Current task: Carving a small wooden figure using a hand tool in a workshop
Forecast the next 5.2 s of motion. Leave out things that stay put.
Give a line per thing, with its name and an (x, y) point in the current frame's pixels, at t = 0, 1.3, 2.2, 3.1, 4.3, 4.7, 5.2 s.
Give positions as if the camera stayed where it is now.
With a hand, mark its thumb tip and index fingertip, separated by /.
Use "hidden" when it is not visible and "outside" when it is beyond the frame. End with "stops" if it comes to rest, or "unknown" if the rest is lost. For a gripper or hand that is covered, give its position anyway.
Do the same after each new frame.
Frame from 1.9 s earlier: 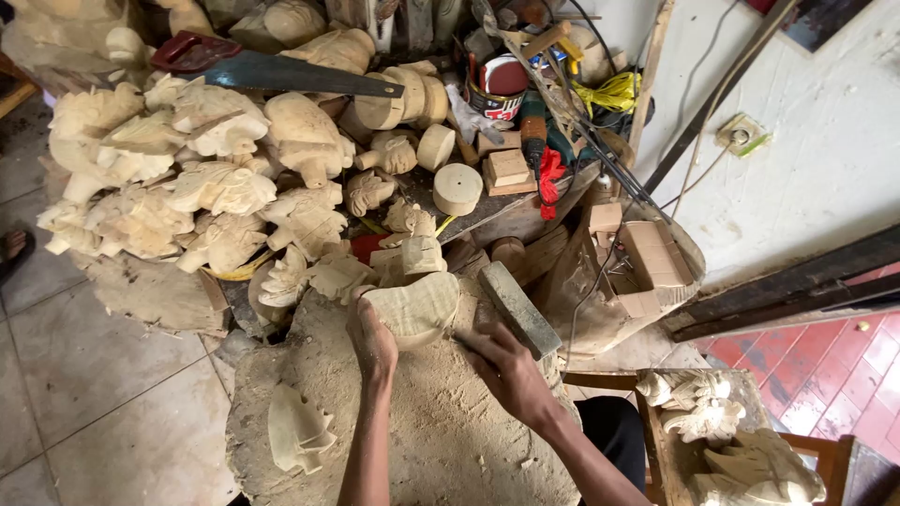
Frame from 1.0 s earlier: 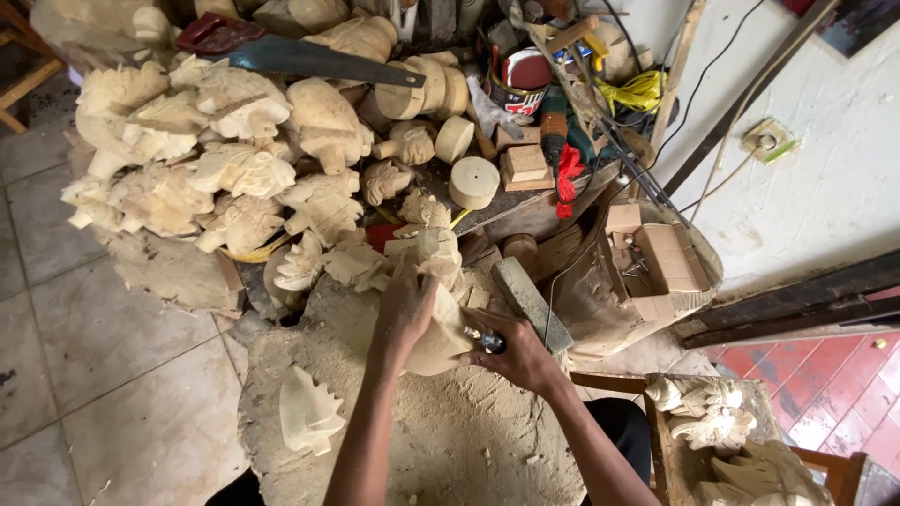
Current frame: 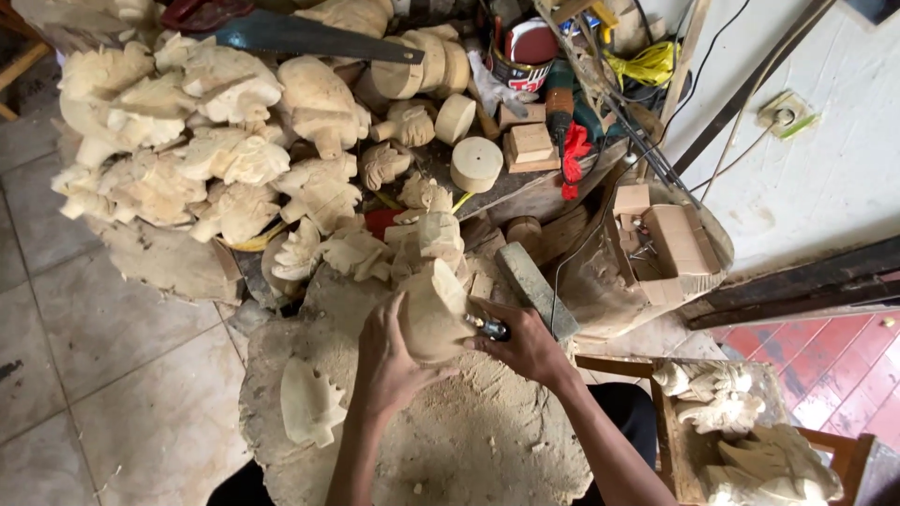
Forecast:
pale wooden figure head with peg: (433, 315) (439, 337) (440, 348) (449, 340) stops
black-handled carving tool: (491, 327) (483, 332) (465, 320) (467, 324) (464, 316) (460, 321) (454, 321)
left hand: (455, 370)/(397, 289) (473, 367)/(403, 306) (469, 369)/(403, 297) (481, 367)/(424, 301) (482, 370)/(424, 297) (475, 376)/(420, 296) (469, 376)/(409, 297)
right hand: (466, 346)/(469, 308) (475, 342)/(476, 303) (476, 339)/(465, 333) (475, 333)/(460, 323) (475, 326)/(459, 315) (477, 333)/(465, 326) (479, 329)/(464, 324)

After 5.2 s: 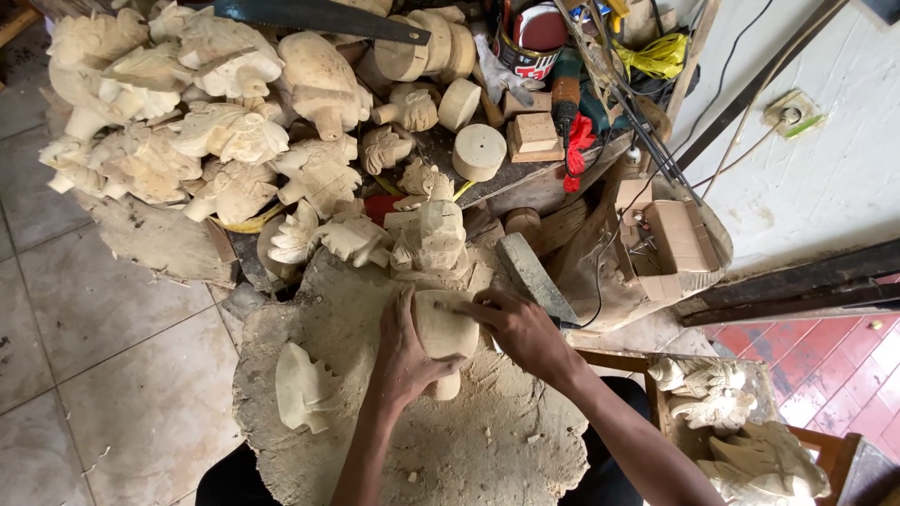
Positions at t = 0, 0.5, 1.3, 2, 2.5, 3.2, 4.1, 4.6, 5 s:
pale wooden figure head with peg: (444, 330) (443, 329) (435, 312) stops
left hand: (468, 365)/(409, 284) (469, 359)/(412, 280) (452, 326)/(413, 270) (465, 334)/(429, 277) (469, 334)/(423, 276) (467, 332)/(424, 280) (467, 331)/(425, 282) (465, 334)/(418, 278) (464, 335)/(419, 277)
right hand: (479, 318)/(464, 313) (479, 316)/(463, 305) (474, 327)/(455, 315) (473, 335)/(460, 321) (476, 337)/(462, 323) (480, 327)/(465, 313) (475, 318)/(460, 303) (473, 331)/(454, 317) (475, 336)/(454, 320)

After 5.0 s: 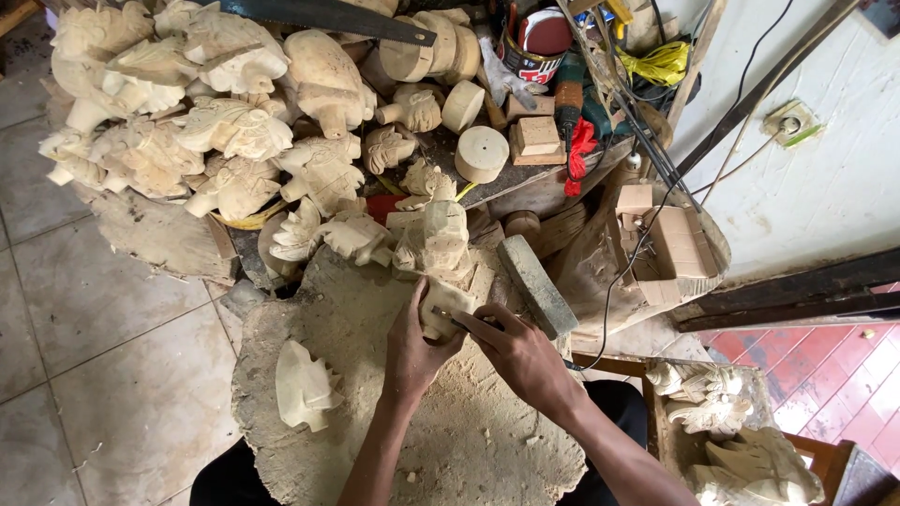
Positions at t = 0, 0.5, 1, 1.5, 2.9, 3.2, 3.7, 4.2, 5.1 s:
black-handled carving tool: (460, 319) (461, 322) (463, 324) (466, 319) (461, 312) (475, 307) (462, 309) (455, 320) (447, 325)
right hand: (479, 337)/(458, 321) (479, 338)/(461, 327) (476, 339)/(459, 328) (479, 335)/(471, 315) (479, 333)/(468, 316) (490, 329)/(476, 306) (478, 330)/(467, 309) (471, 343)/(458, 327) (467, 345)/(454, 336)

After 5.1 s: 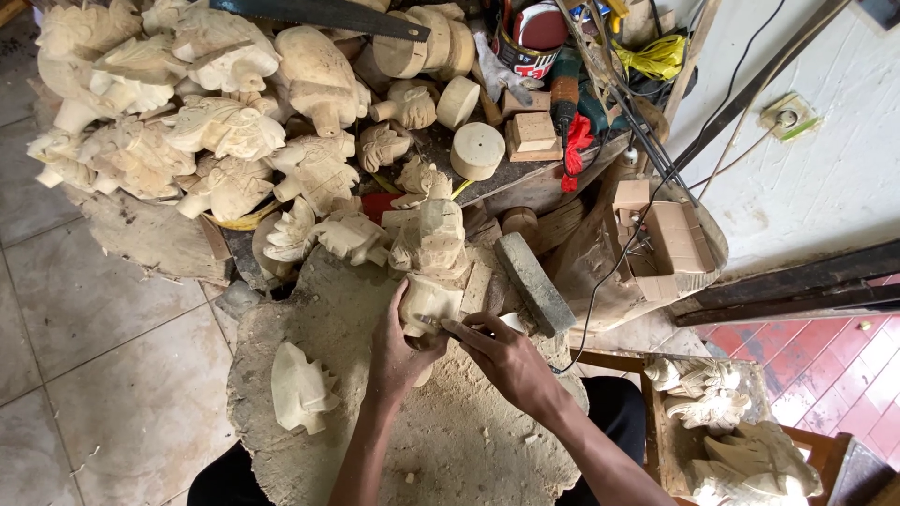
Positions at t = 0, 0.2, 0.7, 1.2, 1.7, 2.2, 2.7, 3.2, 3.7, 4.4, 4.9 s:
black-handled carving tool: (444, 326) (457, 311) (457, 308) (457, 313) (454, 321) (451, 314) (451, 320) (458, 321) (460, 309) (486, 310) (474, 309)
left hand: (451, 338)/(407, 278) (454, 339)/(409, 280) (457, 338)/(412, 281) (457, 340)/(413, 282) (451, 338)/(404, 280) (450, 338)/(402, 281) (453, 336)/(401, 278) (456, 336)/(408, 277) (455, 339)/(412, 279) (464, 341)/(430, 268) (471, 331)/(434, 271)
right hand: (465, 346)/(452, 337) (472, 331)/(459, 316) (473, 328)/(460, 314) (468, 326)/(451, 314) (468, 338)/(453, 325) (470, 337)/(459, 323) (468, 340)/(457, 327) (467, 336)/(459, 323) (470, 330)/(459, 316) (481, 330)/(477, 304) (480, 322)/(463, 297)

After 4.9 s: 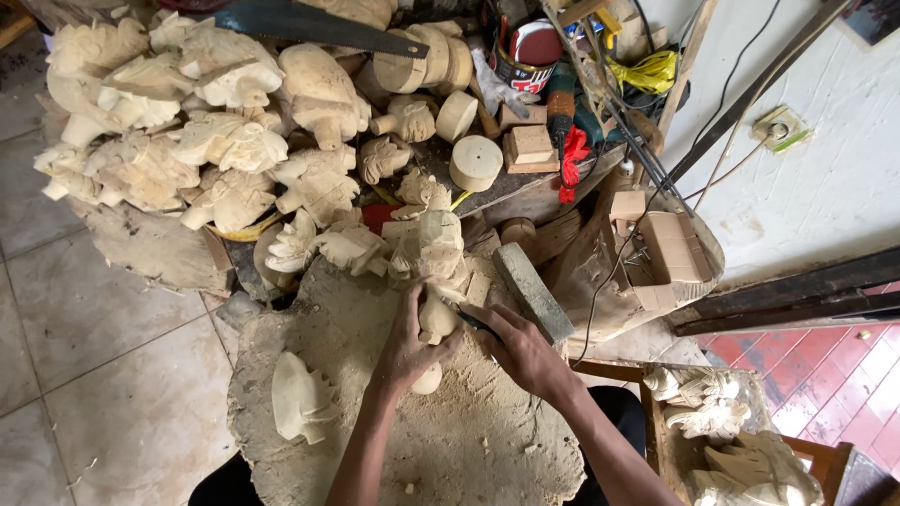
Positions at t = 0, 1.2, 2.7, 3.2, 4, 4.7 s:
right hand: (478, 331)/(460, 306) (471, 341)/(460, 330) (469, 340)/(460, 330) (477, 329)/(465, 319) (477, 341)/(466, 327) (478, 345)/(468, 332)

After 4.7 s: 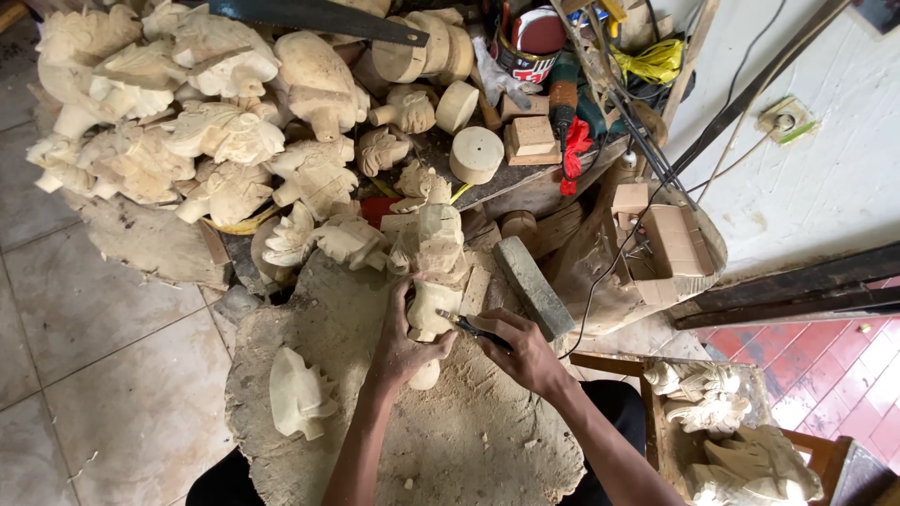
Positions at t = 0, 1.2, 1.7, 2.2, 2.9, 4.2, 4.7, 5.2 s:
black-handled carving tool: (472, 329) (472, 336) (469, 332) (471, 314) (468, 313) (463, 333) (466, 310) (463, 306)
left hand: (452, 340)/(418, 275) (411, 315)/(415, 277) (413, 316)/(417, 278) (457, 339)/(419, 275) (454, 335)/(417, 277) (454, 339)/(419, 277) (460, 336)/(423, 275) (452, 327)/(425, 266)
right hand: (478, 341)/(468, 328) (476, 345)/(467, 332) (475, 343)/(466, 330) (477, 327)/(468, 311) (468, 324)/(459, 311) (468, 344)/(458, 336) (465, 322)/(456, 306) (470, 319)/(458, 300)

